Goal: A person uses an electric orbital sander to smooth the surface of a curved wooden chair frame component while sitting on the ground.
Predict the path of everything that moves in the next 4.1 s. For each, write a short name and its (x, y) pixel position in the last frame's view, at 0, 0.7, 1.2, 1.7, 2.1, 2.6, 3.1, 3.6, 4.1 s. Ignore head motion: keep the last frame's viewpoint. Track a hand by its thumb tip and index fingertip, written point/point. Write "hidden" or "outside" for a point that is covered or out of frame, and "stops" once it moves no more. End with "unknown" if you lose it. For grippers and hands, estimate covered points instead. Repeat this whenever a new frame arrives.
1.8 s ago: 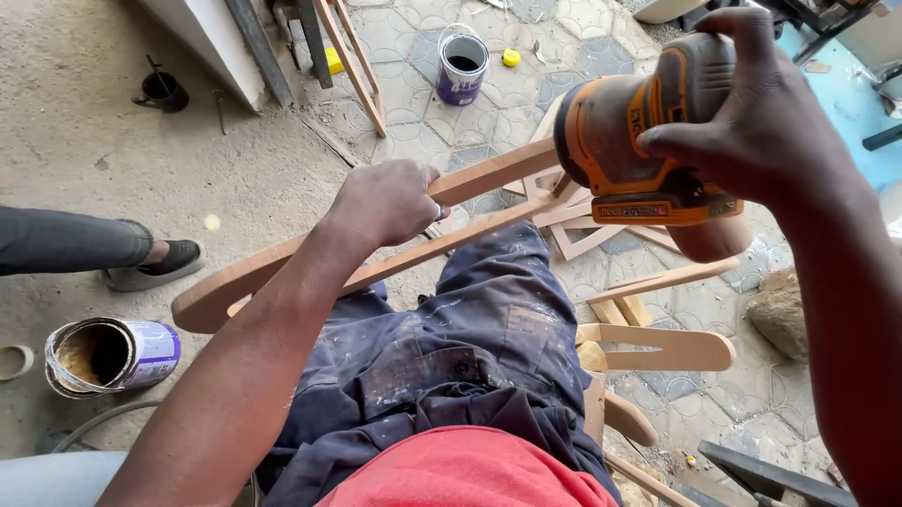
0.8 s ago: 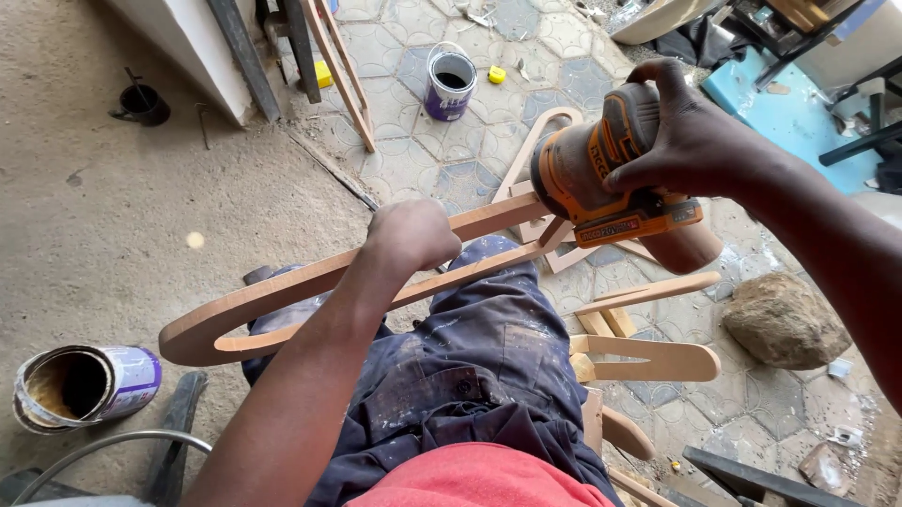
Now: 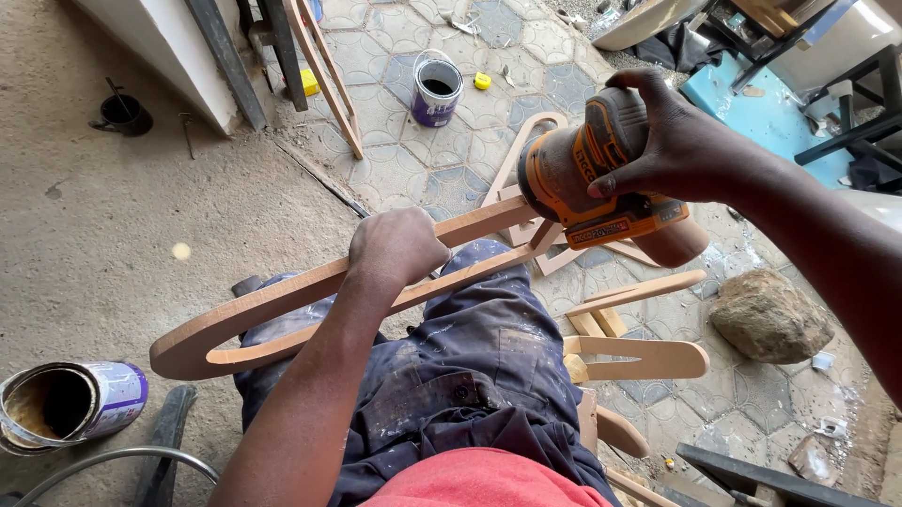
orange orbital sander: (602, 173) (598, 167) (599, 169) (603, 173) (602, 175) (611, 166) (654, 192) (664, 172) (615, 174)
left hand: (431, 251)/(414, 257) (440, 251)/(418, 257) (443, 251)/(417, 261) (445, 251)/(419, 260) (443, 249)/(419, 258) (434, 244)/(415, 258) (445, 254)/(414, 256) (450, 260)/(415, 264) (438, 262)/(417, 272)
right hand: (604, 194)/(612, 78) (601, 135)/(595, 64) (609, 179)/(595, 72) (617, 192)/(606, 78) (620, 197)/(618, 78) (616, 182)/(617, 71) (647, 197)/(648, 98) (654, 175)/(671, 81) (610, 182)/(613, 74)

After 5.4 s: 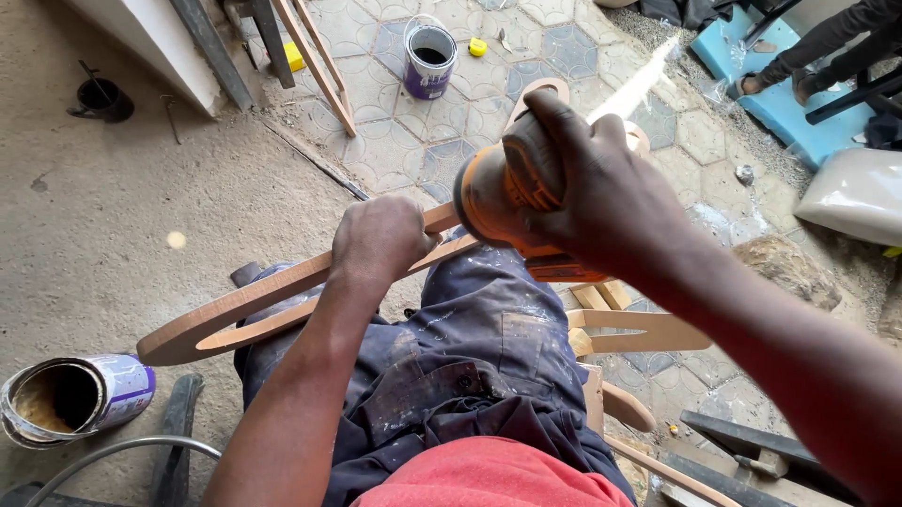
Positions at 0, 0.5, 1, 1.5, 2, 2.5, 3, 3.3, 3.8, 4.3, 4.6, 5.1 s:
orange orbital sander: (519, 190) (638, 170) (567, 160) (586, 170) (612, 164) (593, 165) (578, 172) (650, 168) (557, 144) (609, 139) (541, 177) (611, 147)
curved wooden chair frame piece: (381, 259) (379, 258) (376, 267) (380, 262) (376, 266) (378, 261) (384, 248) (381, 246) (377, 256) (371, 273) (368, 277) (370, 251)
left hand: (434, 239)/(401, 241) (432, 241)/(400, 239) (434, 245)/(402, 246) (435, 244)/(398, 245) (433, 244)/(401, 245) (434, 243)/(400, 241) (426, 235)/(387, 238) (418, 237)/(401, 227) (419, 240)/(391, 244) (416, 240)/(399, 260) (406, 251)/(404, 271) (418, 230)/(391, 236)
right hand: (522, 222)/(526, 91) (640, 178)/(714, 102) (576, 184)/(590, 51) (587, 187)/(596, 61) (617, 171)/(631, 53) (592, 184)/(605, 54) (575, 193)/(658, 102) (640, 157)/(720, 105) (557, 140)/(539, 27) (588, 132)/(571, 66) (524, 183)/(486, 90) (604, 149)/(619, 40)

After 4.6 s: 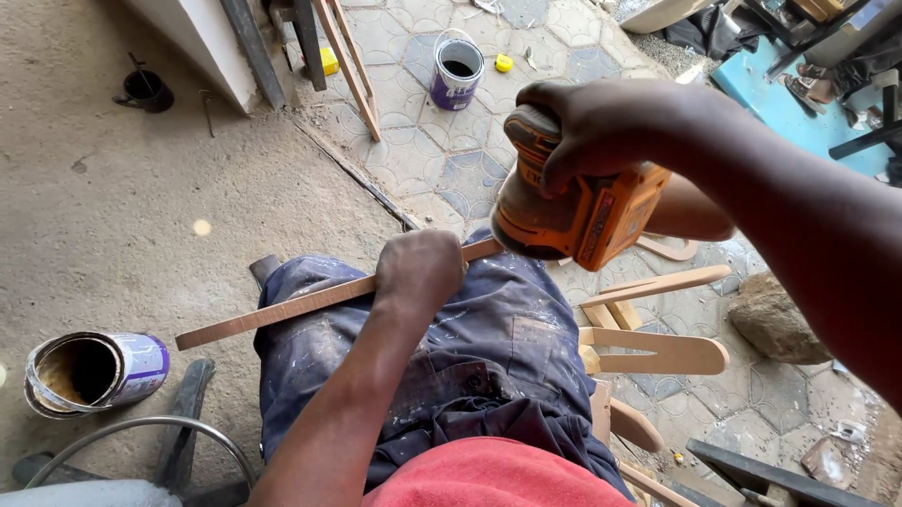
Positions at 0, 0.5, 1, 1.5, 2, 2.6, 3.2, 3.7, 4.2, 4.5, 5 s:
orange orbital sander: (575, 190) (643, 166) (567, 166) (499, 188) (570, 169) (567, 170) (479, 160) (573, 152) (567, 157) (545, 171) (601, 164)
curved wooden chair frame piece: (397, 277) (401, 252) (402, 240) (411, 240) (405, 244) (399, 246) (401, 248) (399, 245) (400, 244) (404, 241) (410, 237)
left hand: (435, 254)/(432, 274) (448, 236)/(422, 240) (357, 241)/(336, 259) (377, 241)/(357, 244) (372, 240)/(360, 247) (369, 244)/(349, 252) (365, 239)/(351, 255) (372, 241)/(351, 250) stops
right hand: (560, 194)/(527, 106) (637, 168)/(657, 66) (567, 172)/(564, 56) (491, 192)/(473, 73) (564, 170)/(572, 62) (561, 177)/(556, 60) (457, 165)/(427, 98) (569, 151)/(568, 49) (569, 164)/(567, 54) (541, 190)/(548, 68) (597, 166)/(641, 63)

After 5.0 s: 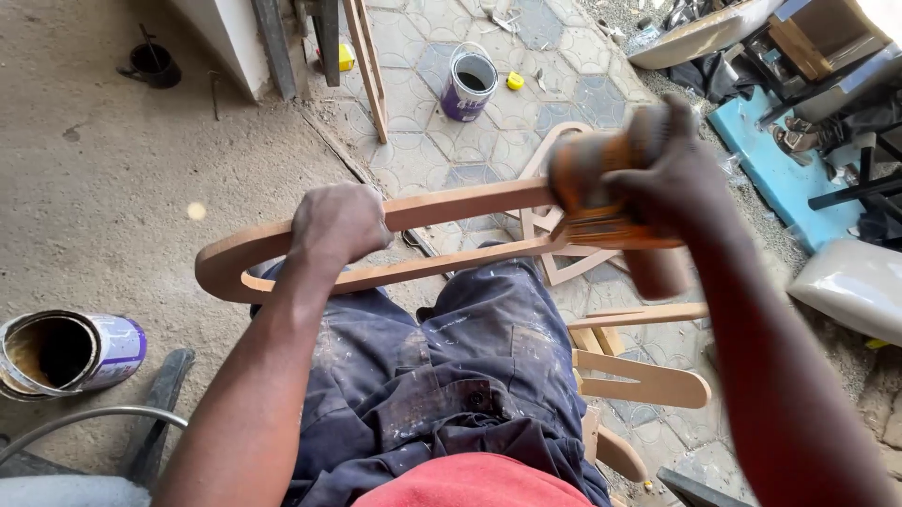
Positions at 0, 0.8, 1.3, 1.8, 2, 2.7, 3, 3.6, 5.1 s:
orange orbital sander: (617, 186) (533, 170) (423, 188) (575, 179) (546, 184) (572, 183) (424, 181) (463, 183) (524, 173)
curved wooden chair frame piece: (416, 237) (420, 242) (413, 249) (434, 235) (440, 236) (443, 240) (437, 249) (440, 250) (447, 237)
left hand: (378, 230)/(359, 240) (348, 263)/(296, 261) (337, 259)/(288, 263) (321, 245)/(296, 250) (339, 247)/(302, 247) (341, 251)/(314, 248) (352, 254)/(315, 249) (359, 255)/(314, 249) (348, 245)/(311, 236)
right hand: (614, 187)/(668, 93) (517, 161)/(510, 64) (404, 178)/(371, 94) (575, 175)/(585, 74) (547, 189)/(562, 75) (565, 180)/(581, 78) (423, 184)/(401, 63) (443, 174)/(433, 83) (501, 166)/(511, 65)

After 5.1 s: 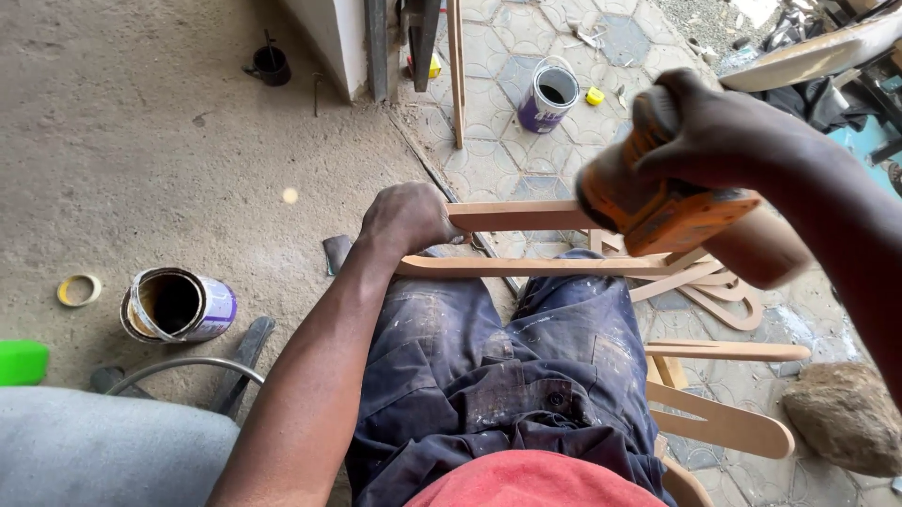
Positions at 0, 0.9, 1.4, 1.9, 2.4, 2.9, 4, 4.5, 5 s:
orange orbital sander: (660, 186) (686, 186) (541, 181) (653, 182) (583, 186) (569, 190) (513, 180) (772, 199) (641, 178)
curved wooden chair frame piece: (557, 241) (549, 225) (538, 229) (556, 232) (552, 235) (546, 236) (573, 231) (573, 233) (565, 236)
left hand: (461, 237)/(426, 224) (445, 166)/(429, 210) (432, 174)/(425, 204) (439, 183)/(420, 217) (435, 180)/(424, 214) (439, 179)/(425, 212) (431, 188)/(423, 220) (459, 181)/(437, 212) (449, 178)/(431, 215)
right hand: (640, 177)/(662, 82) (687, 188)/(747, 91) (524, 190)/(540, 74) (651, 177)/(674, 83) (576, 188)/(574, 84) (564, 192)/(551, 87) (498, 203)/(535, 87) (777, 179)/(810, 113) (636, 171)/(647, 72)

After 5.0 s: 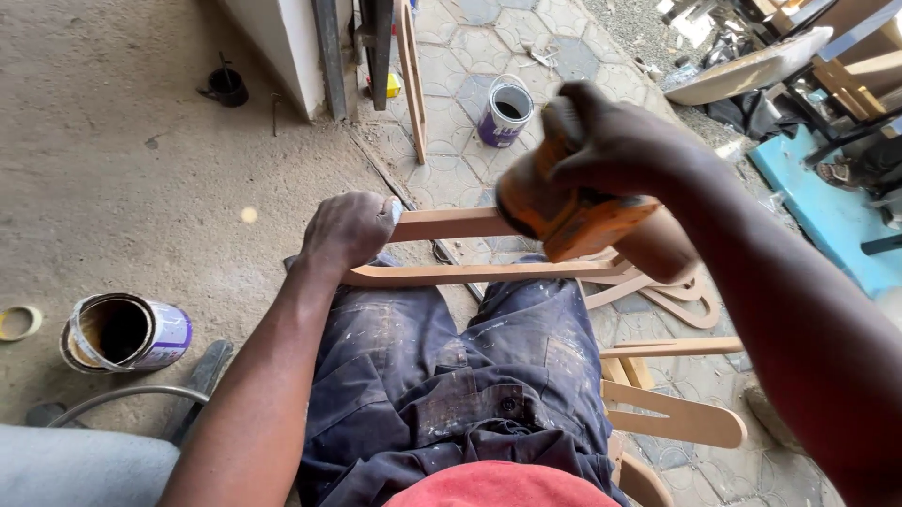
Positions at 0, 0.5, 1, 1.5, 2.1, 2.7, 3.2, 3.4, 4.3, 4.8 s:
orange orbital sander: (567, 190) (601, 199) (490, 231) (454, 218) (400, 223) (586, 226) (379, 299) (428, 290) (365, 215) (550, 220)
curved wooden chair frame piece: (507, 249) (496, 255) (474, 274) (462, 259) (469, 267) (483, 245) (501, 234) (513, 245) (485, 265) (489, 254)
left hand: (388, 199)/(372, 236) (368, 209)/(354, 258) (317, 260)/(345, 275) (313, 236)/(338, 258) (321, 238)/(337, 256) (316, 219)/(341, 241) (337, 219)/(357, 233) (317, 215)/(336, 234) (339, 231)/(344, 250) (333, 225)/(350, 243)
right hand: (559, 184)/(562, 88) (595, 193)/(600, 101) (481, 221)/(455, 135) (448, 211)/(423, 110) (401, 228)/(375, 111) (582, 229)/(625, 130) (382, 318)/(385, 213) (435, 313)/(446, 193) (365, 229)/(326, 103) (545, 222)/(554, 115)

